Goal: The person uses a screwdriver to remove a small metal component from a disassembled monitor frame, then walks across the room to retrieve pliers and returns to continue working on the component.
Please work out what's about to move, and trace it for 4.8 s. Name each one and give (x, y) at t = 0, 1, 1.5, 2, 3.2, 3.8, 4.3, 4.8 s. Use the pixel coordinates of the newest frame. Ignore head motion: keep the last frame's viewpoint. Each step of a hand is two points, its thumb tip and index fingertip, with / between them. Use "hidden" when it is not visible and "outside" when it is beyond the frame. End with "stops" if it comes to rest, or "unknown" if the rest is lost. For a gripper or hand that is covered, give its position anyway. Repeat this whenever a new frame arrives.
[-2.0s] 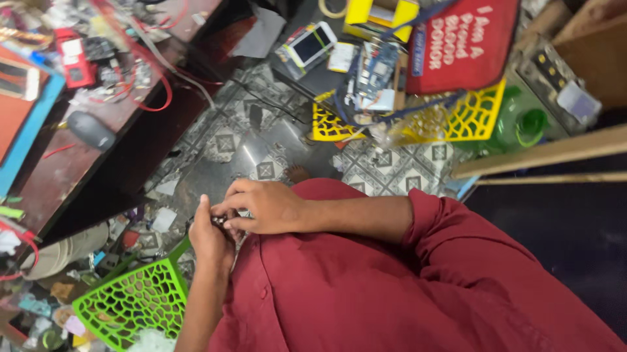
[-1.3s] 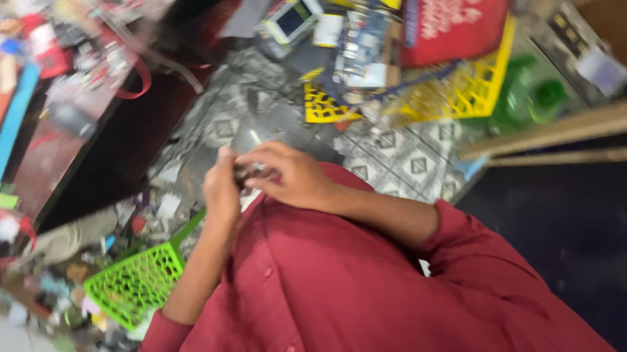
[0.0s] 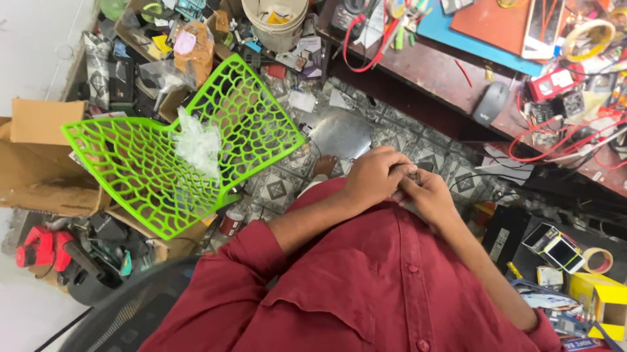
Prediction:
small metal hinge: (409, 175) (374, 132) (383, 133) (369, 144) (369, 137) (416, 178) (427, 221) (443, 247)
left hand: (411, 167)/(408, 165) (364, 118)/(363, 120) (374, 118)/(375, 114) (362, 130)/(364, 131) (380, 126)/(382, 140) (435, 173)/(423, 186) (453, 229)/(431, 225) (460, 228)/(434, 250)
right hand: (402, 177)/(396, 185) (373, 139)/(369, 151) (381, 143)/(374, 146) (364, 151)/(363, 155) (376, 146)/(396, 131) (395, 202)/(422, 165) (401, 235)/(437, 207) (446, 262)/(472, 247)

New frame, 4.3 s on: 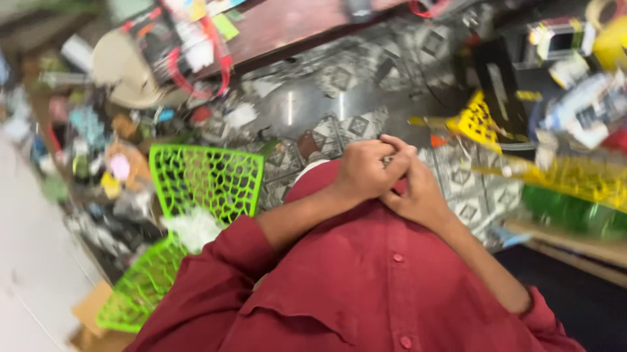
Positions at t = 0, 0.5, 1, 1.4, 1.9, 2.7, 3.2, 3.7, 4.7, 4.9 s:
small metal hinge: (388, 160) (424, 164) (570, 171) (564, 228) (545, 232) hidden hidden hidden hidden hidden
left hand: (410, 153)/(393, 160) (426, 134)/(423, 166) (577, 162)/(552, 165) (581, 224)/(553, 216) (571, 256)/(555, 243) (598, 115)/(570, 100) (617, 122)/(583, 95) outside outside outside
right hand: (380, 188)/(387, 139) (434, 177)/(447, 144) (578, 176)/(605, 168) (569, 221)/(581, 234) (516, 225)/(512, 229) outside outside outside outside outside

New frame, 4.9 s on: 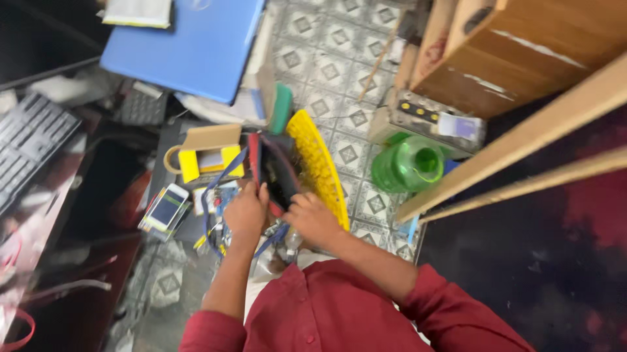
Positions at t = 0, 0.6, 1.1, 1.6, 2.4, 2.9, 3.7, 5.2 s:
small metal hinge: hidden (300, 218) (394, 161) (413, 73) outside outside outside outside
red blood donor bag: (273, 171) (290, 172) (290, 172) (290, 172) hidden hidden hidden hidden
left hand: (268, 181)/(255, 187) (300, 219)/(300, 225) (396, 168)/(393, 156) (412, 76)/(412, 64) outside outside outside outside
right hand: (290, 223)/(287, 219) (307, 234)/(309, 211) (399, 155)/(397, 150) (423, 74)/(416, 62) outside outside outside outside

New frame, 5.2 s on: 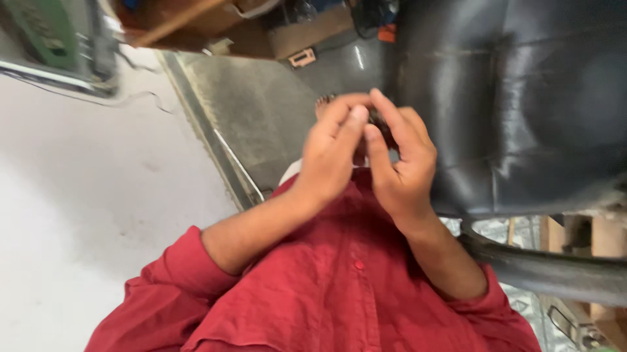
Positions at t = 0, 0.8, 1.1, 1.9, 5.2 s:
small metal hinge: (373, 117) (468, 142) (414, 105) (402, 57) hidden
left hand: (361, 111)/(377, 102) (476, 153)/(482, 134) (424, 108)/(435, 79) (429, 62)/(430, 49) unknown
right hand: (371, 126)/(376, 98) (467, 148)/(485, 126) (416, 116)/(425, 95) (604, 27)/outside unknown

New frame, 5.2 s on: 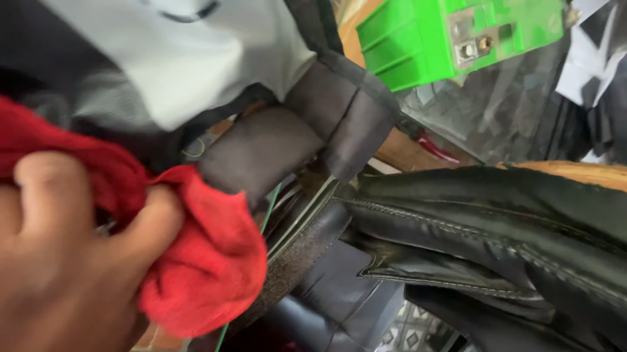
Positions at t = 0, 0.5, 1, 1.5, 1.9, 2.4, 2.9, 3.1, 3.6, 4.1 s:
red-handled pliers: (436, 150) (436, 150) hidden hidden hidden (342, 149) outside outside outside outside
red cloth: (147, 210) (137, 187) outside stops
left hand: (149, 217)/(160, 185) (133, 230)/(145, 191) (374, 213)/(369, 208) (386, 120)/(394, 103) (386, 124)/(387, 113) (341, 122)/(344, 111) outside outside outside outside

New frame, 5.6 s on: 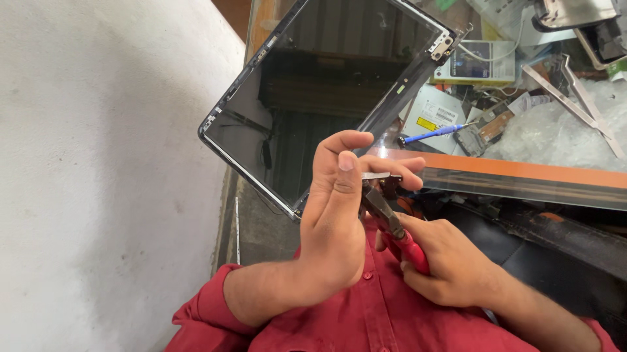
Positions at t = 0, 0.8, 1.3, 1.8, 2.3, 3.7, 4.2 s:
small metal hinge: (382, 183) (392, 187) (375, 192) (358, 191) hidden hidden hidden
red-handled pliers: (397, 230) (413, 237) (384, 248) (395, 250) (503, 180) (473, 166) (473, 166)
left hand: (340, 158)/(368, 141) (360, 169)/(399, 145) (349, 172)/(375, 155) (335, 165)/(352, 155) (490, 138)/(481, 130) unknown
right hand: (408, 267)/(379, 231) (407, 271)/(385, 239) (402, 281)/(367, 237) (422, 279)/(400, 222) (492, 199)/(511, 156) (531, 31)/outside (531, 21)/outside

